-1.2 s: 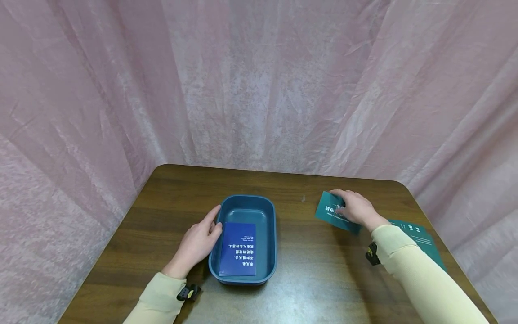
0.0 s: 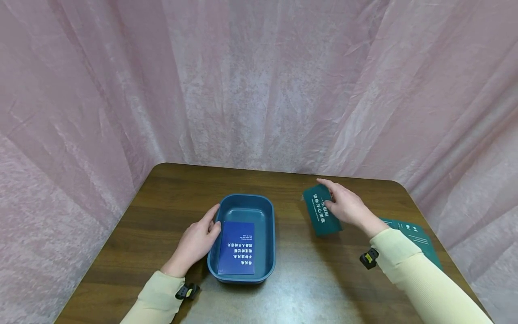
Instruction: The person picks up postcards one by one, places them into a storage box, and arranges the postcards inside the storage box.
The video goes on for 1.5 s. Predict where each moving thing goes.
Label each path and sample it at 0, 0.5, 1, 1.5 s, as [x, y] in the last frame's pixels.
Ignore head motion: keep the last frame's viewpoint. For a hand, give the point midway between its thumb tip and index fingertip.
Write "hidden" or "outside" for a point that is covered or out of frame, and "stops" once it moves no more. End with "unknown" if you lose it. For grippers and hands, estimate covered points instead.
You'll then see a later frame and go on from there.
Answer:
green postcard with two lines of small white text: [322, 210] [318, 207] [305, 203] [289, 207]
right hand: [318, 190] [318, 187] [314, 184] [299, 188]

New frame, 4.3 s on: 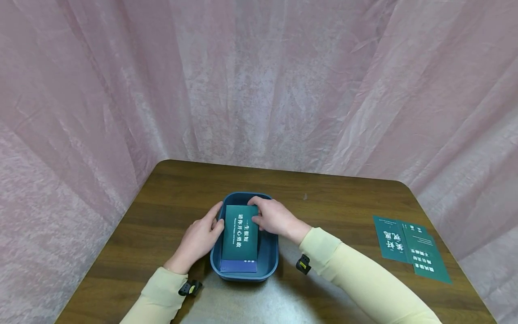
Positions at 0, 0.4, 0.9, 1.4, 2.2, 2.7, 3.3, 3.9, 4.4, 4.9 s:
green postcard with two lines of small white text: [240, 232] [239, 237] [241, 246] stops
right hand: [248, 212] [247, 216] [248, 225] [247, 221] [237, 256] [235, 255] [233, 255] [233, 253] [233, 255] [236, 246]

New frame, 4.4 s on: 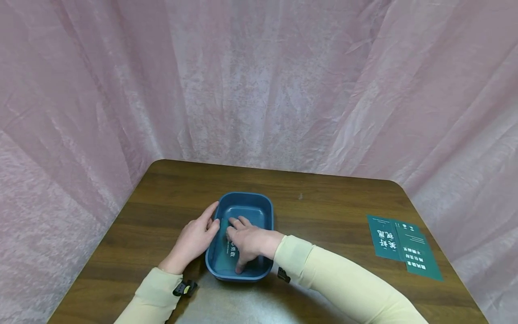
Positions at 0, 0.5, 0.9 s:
right hand: [229, 255] [232, 245] [243, 227]

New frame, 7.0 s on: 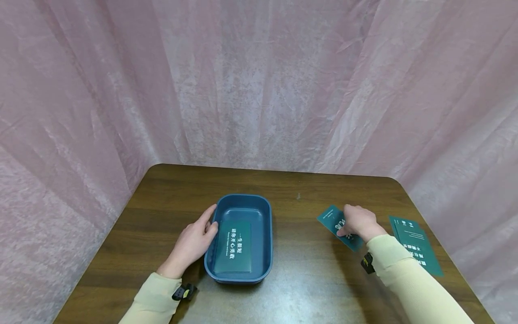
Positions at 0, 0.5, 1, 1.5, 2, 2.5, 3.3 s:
green postcard with four large white characters: [342, 228] [344, 227] [344, 227] [344, 225] [344, 226] [344, 227] [313, 218]
right hand: [339, 225] [340, 227] [341, 222] [341, 214] [339, 210] [334, 205] [314, 198]

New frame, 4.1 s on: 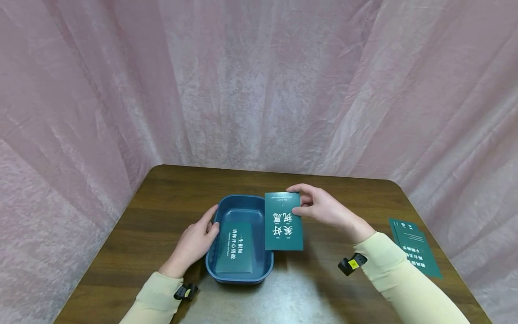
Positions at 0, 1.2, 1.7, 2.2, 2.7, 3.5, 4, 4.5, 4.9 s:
green postcard with four large white characters: [284, 221] [243, 231] [238, 234] [234, 237] [234, 237] [233, 243] stops
right hand: [287, 201] [248, 211] [241, 214] [237, 218] [238, 219] [239, 224] [239, 227] stops

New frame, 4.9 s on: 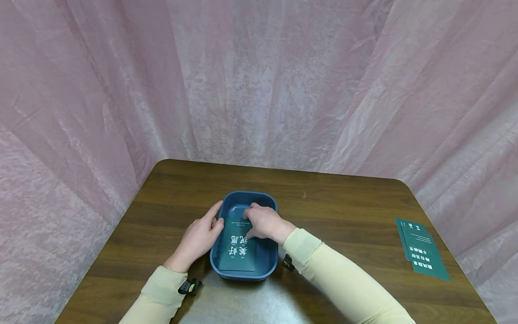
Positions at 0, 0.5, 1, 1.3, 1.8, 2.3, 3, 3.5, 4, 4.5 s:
right hand: [243, 227] [242, 228] [242, 228] [242, 228] [242, 228] [241, 228] [253, 211] [283, 205] [318, 209] [346, 214]

